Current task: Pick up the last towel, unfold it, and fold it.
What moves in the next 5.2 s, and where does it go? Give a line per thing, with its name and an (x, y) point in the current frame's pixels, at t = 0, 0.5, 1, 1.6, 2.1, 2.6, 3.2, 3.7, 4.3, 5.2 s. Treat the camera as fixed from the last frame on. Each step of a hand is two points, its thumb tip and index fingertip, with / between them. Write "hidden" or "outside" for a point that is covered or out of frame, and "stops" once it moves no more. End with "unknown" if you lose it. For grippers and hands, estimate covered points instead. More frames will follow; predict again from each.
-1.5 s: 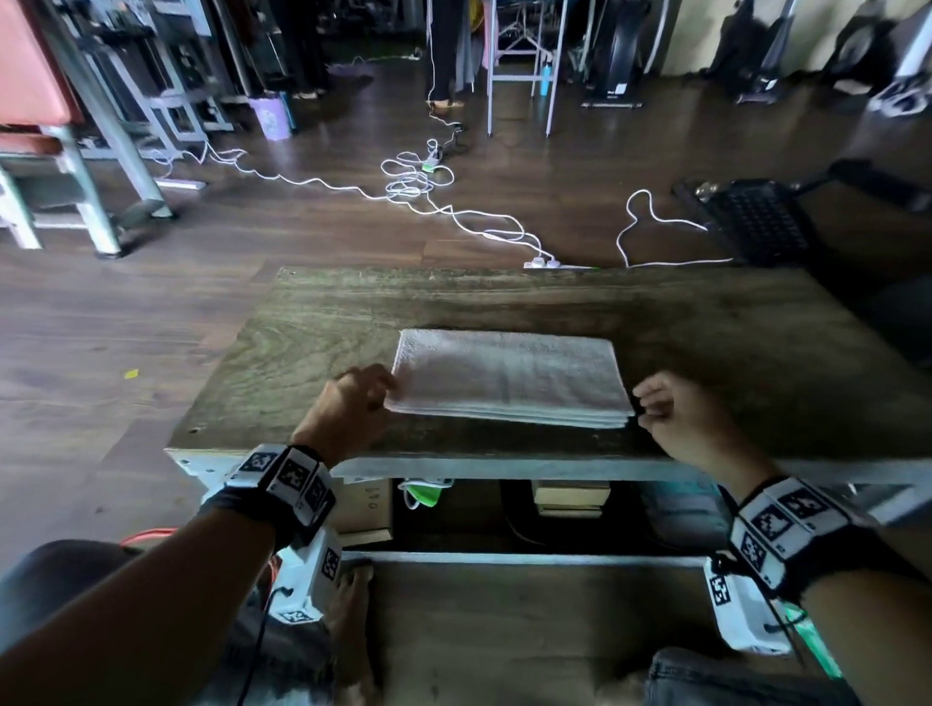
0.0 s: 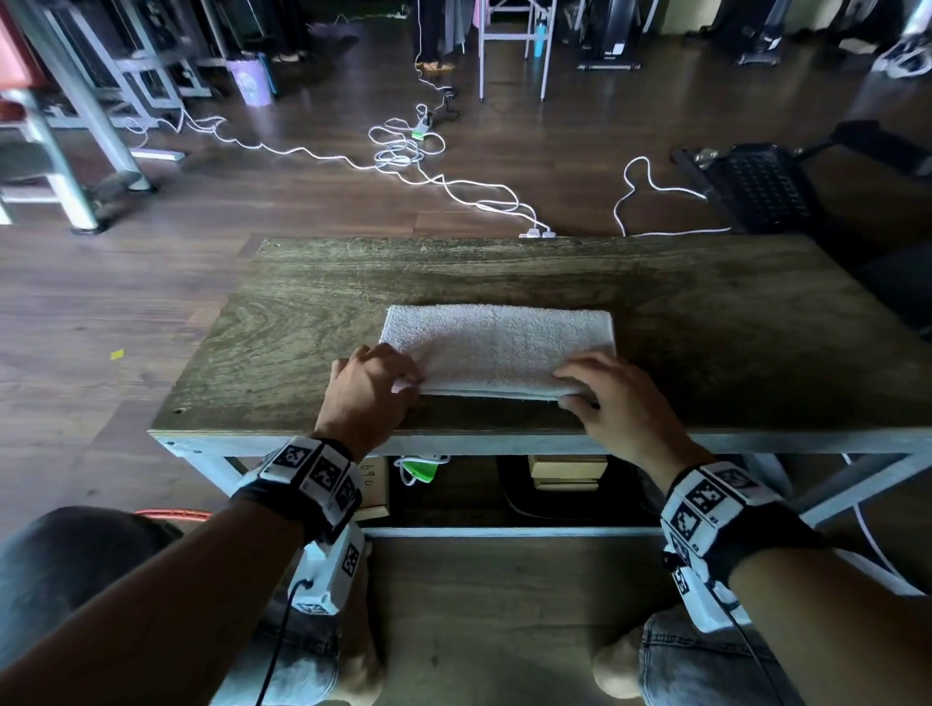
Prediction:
white towel with checkered stripe: (498, 351) (498, 354) (504, 381) (498, 382) (500, 377) (494, 386) (495, 366) (491, 368) (510, 365) (507, 373)
left hand: (416, 392)/(421, 381) (436, 393)/(446, 374) (498, 381)/(497, 341) (468, 384)/(450, 338) (456, 377)/(427, 337) (407, 435)/(432, 382) (440, 411)/(435, 392) (456, 326)/(443, 357) (474, 327)/(453, 325) (509, 361)/(507, 328)
right hand: (564, 399)/(556, 375) (563, 393)/(550, 369) (494, 374)/(488, 347) (536, 370)/(553, 335) (532, 393)/(546, 390) (528, 475)/(501, 398) (531, 406)/(513, 398) (528, 368)/(519, 362) (545, 348)/(554, 361) (515, 373)/(524, 335)

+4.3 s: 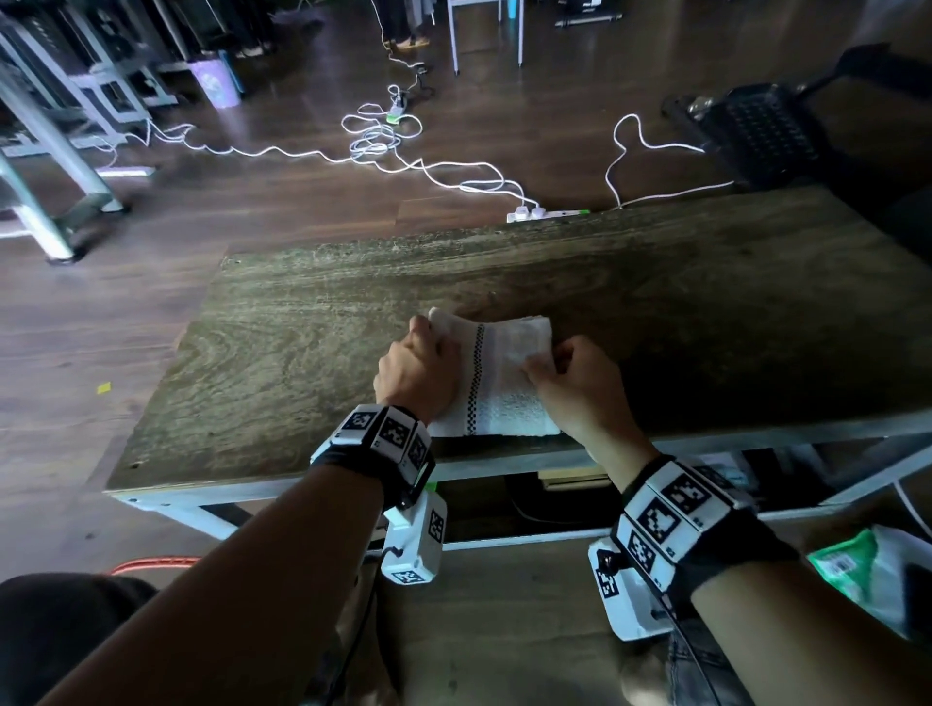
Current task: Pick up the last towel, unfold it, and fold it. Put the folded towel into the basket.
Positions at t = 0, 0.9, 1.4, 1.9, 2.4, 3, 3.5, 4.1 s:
white towel with checkered stripe: (495, 376) (492, 385) (491, 383) (479, 402) (451, 362) outside (47, 660) (150, 689)
left hand: (451, 336)/(428, 335) (492, 373)/(488, 334) (450, 359)/(436, 334) (437, 375)/(422, 379) (392, 327)/(417, 352) outside outside outside
right hand: (532, 353)/(543, 366) (500, 385)/(508, 339) (503, 380)/(555, 328) (509, 377)/(518, 354) (490, 318)/(476, 275) outside (74, 608)/(65, 569) (171, 623)/(154, 637)

